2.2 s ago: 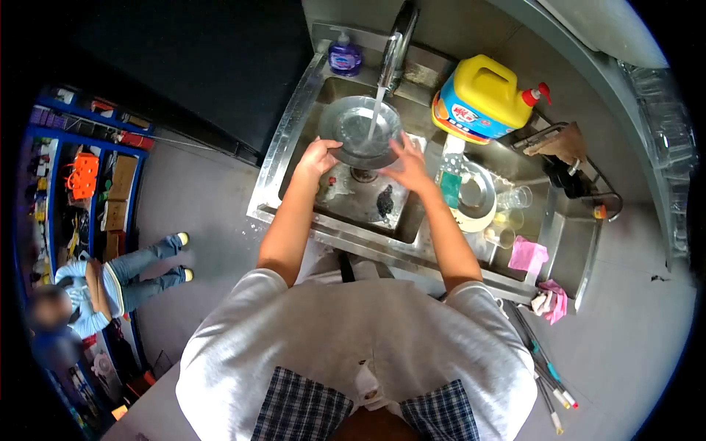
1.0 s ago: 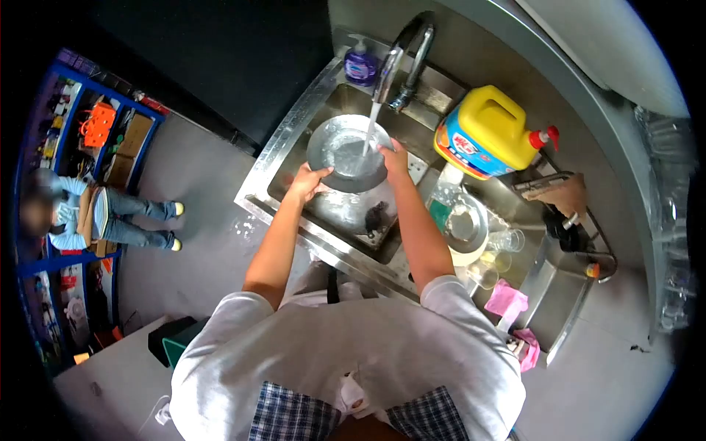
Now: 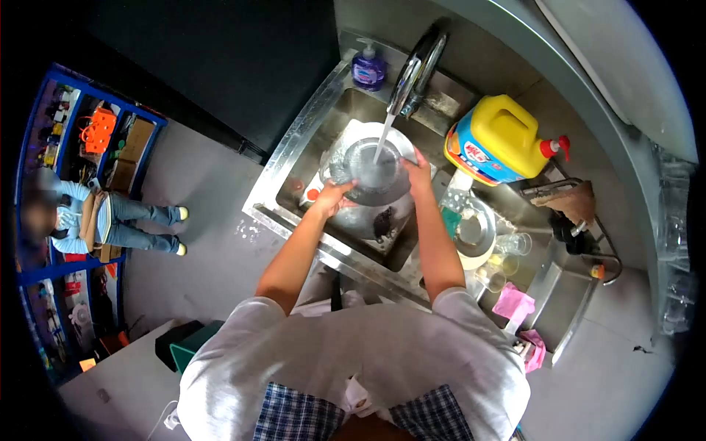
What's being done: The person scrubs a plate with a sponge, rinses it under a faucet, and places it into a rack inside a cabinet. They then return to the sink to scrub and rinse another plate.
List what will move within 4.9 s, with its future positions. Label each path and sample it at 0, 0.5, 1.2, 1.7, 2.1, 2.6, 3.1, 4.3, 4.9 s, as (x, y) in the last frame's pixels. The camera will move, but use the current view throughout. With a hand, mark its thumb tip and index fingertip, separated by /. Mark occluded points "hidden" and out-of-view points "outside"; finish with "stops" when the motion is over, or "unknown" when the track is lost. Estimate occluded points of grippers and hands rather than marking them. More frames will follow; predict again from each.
clean steel plate: (372, 164) (368, 173) (308, 169) (285, 203) (336, 223) (373, 246) (390, 256) (203, 201) (241, 168)
black glass cabinet door: hidden hidden (218, 136) (218, 136) (218, 136) (220, 146) (220, 139) (167, 174) (167, 174)
left hand: (354, 181)/(346, 176) (347, 187)/(347, 179) (280, 187)/(292, 160) (249, 206)/(245, 183) (215, 176)/(211, 161) (227, 176)/(225, 161) (238, 178)/(236, 161) (173, 229)/(181, 228) (231, 176)/(235, 172)
right hand: (399, 159)/(406, 144) (397, 175)/(405, 160) (377, 142)/(395, 120) (324, 204)/(331, 193) (365, 262)/(376, 258) (395, 265)/(404, 259) (412, 275)/(425, 275) (210, 211)/(215, 210) (240, 185)/(245, 179)

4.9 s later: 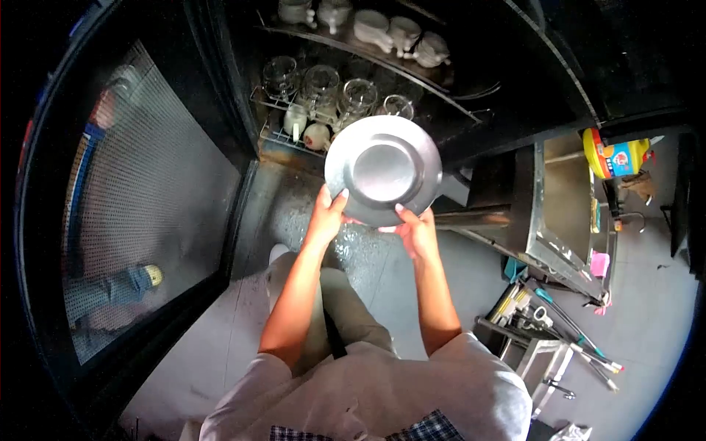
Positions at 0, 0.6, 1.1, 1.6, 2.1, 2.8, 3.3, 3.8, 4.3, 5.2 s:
clean steel plate: (383, 170) (391, 174) (403, 194) (452, 113) (468, 153) (526, 182) (511, 160) (512, 158) (513, 142) hidden
left hand: (346, 190)/(343, 180) (312, 147)/(318, 144) (316, 165)/(319, 157) (323, 232)/(326, 227) (377, 108)/(375, 92) (495, 97)/(482, 76) (490, 88)/(474, 75) (472, 72)/(458, 63) (451, 58)/(432, 52) (446, 53)/(442, 60)
right hand: (399, 206)/(398, 191) (411, 199)/(410, 186) (444, 228)/(435, 206) (503, 141)/(501, 122) (525, 190)/(526, 166) (557, 204)/(568, 172) (551, 179)/(561, 156) (545, 184)/(565, 170) (516, 171)/(544, 176) (531, 82)/(545, 83)

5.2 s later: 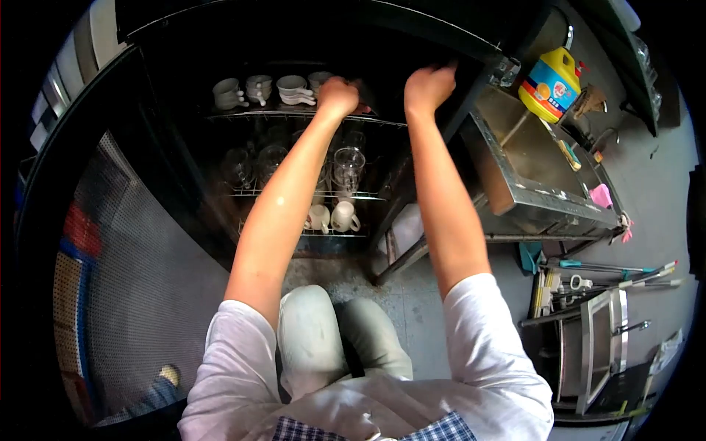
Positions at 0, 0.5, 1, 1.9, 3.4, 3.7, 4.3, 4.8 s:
soiled steel plate: hidden hidden hidden hidden (554, 171) (554, 171) (561, 177) (612, 149)
black glass cabinet door: (135, 270) (135, 270) (135, 270) (136, 301) (379, 78) (333, 85) (363, 81) (395, 79)
left hand: (359, 81)/(359, 90) (375, 82)/(368, 88) (390, 89)/(381, 86) (260, 218)/(261, 151) (534, 148)/(498, 123) (451, 127)/(431, 91) (585, 159)/(574, 140) (612, 155)/(606, 156)
right hand: (432, 62)/(445, 56) (405, 55)/(412, 47) (398, 52)/(405, 43) (604, 256)/(597, 255) (620, 196)/(615, 196) (566, 190)/(564, 193) (565, 190)/(563, 193) (617, 168)/(616, 168)

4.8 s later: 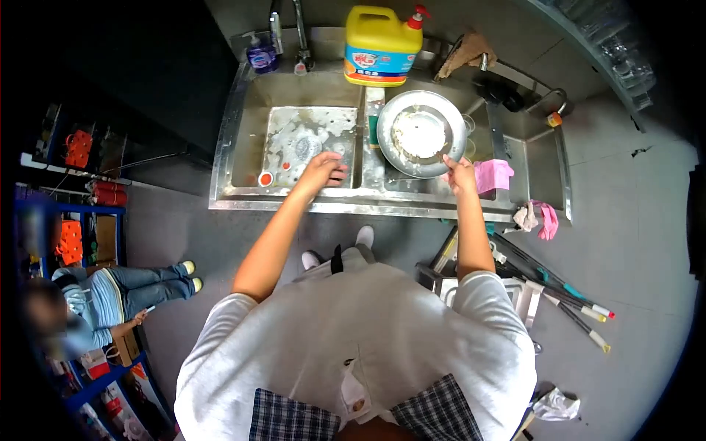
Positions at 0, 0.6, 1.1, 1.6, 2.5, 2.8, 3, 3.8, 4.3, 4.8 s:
soiled steel plate: (421, 133) (305, 144) (278, 131) (290, 112) (294, 105) (306, 105) (305, 110) (296, 99) (281, 110) (288, 128)
green and yellow sponge: (374, 130) (374, 130) (374, 130) (374, 130) (374, 130) (374, 130) (374, 130) (374, 130) (388, 132) (402, 135)
left hand: (336, 161)/(341, 158) (285, 152)/(286, 145) (267, 143)/(262, 138) (280, 123)/(281, 122) (271, 118)/(279, 117) (274, 116)/(287, 118) (269, 115)/(286, 118) (280, 109)/(280, 110) (270, 126)/(266, 122) (273, 142)/(271, 139)
right hand: (445, 156)/(445, 156) (345, 149)/(345, 151) (285, 57)/(290, 54) (293, 88)/(295, 75) (294, 139)/(292, 124) (284, 128)/(283, 110) (294, 116)/(299, 101) (318, 110)/(322, 110) (295, 66)/(299, 61) (358, 117)/(374, 100)

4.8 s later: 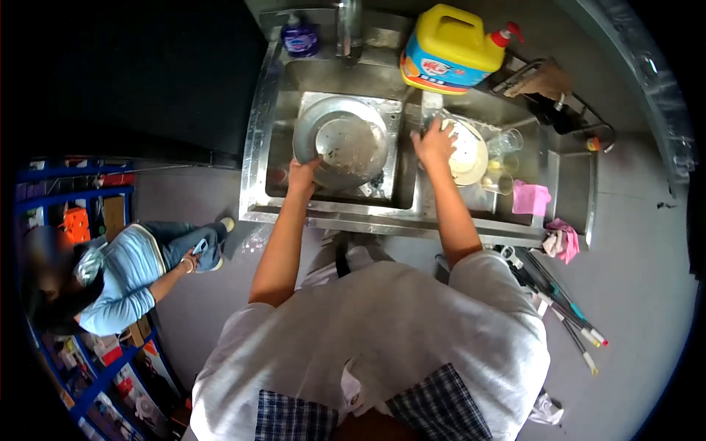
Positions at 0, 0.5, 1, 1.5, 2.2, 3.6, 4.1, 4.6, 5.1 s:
soiled steel plate: (341, 142) (401, 150) (415, 158) (423, 149) (430, 150) (431, 148) (440, 156) (439, 156) (432, 159)
green and yellow sponge: (463, 155) (477, 160) (488, 168) (426, 147) (446, 148) (432, 163) (462, 173) (472, 171) (450, 137)
left hand: (320, 156)/(317, 151) (380, 160)/(377, 152) (394, 167)/(393, 162) (394, 148)/(393, 150) (401, 151)/(396, 150) (404, 157)/(397, 154) (413, 165)/(393, 147) (411, 164)/(395, 147) (407, 161)/(389, 142)
right hand: (420, 134)/(440, 118) (464, 162)/(480, 153) (470, 162)/(481, 151) (413, 155)/(417, 142) (443, 154)/(443, 145) (421, 179)/(421, 166) (456, 170)/(474, 153) (455, 173)/(474, 155) (441, 137)/(445, 121)

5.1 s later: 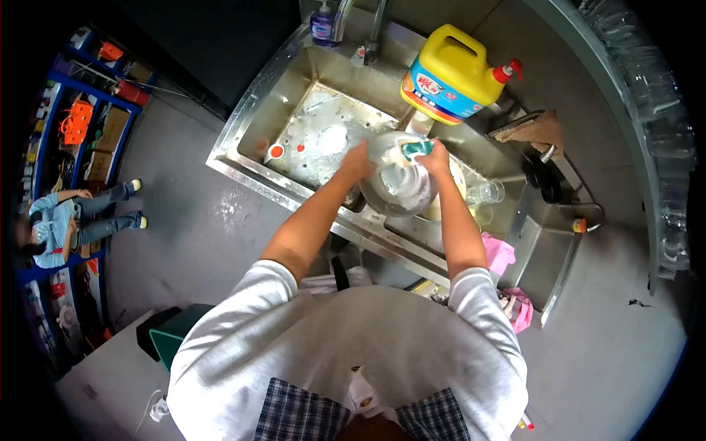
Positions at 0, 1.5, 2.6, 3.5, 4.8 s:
soiled steel plate: (398, 173) (405, 174) (405, 166) (294, 135) (399, 169)
green and yellow sponge: (416, 149) (403, 145) (388, 185) (396, 160) hidden
steel wool scourer: hidden hidden hidden (339, 165) (416, 150)
left hand: (372, 166)/(363, 143) (374, 158)/(377, 142) (372, 150)/(372, 138) (271, 147)/(266, 136) (374, 165)/(373, 152)
right hand: (416, 157)/(427, 144) (400, 148)/(411, 134) (387, 190)/(386, 175) (392, 162)/(404, 150) (412, 160)/(424, 145)

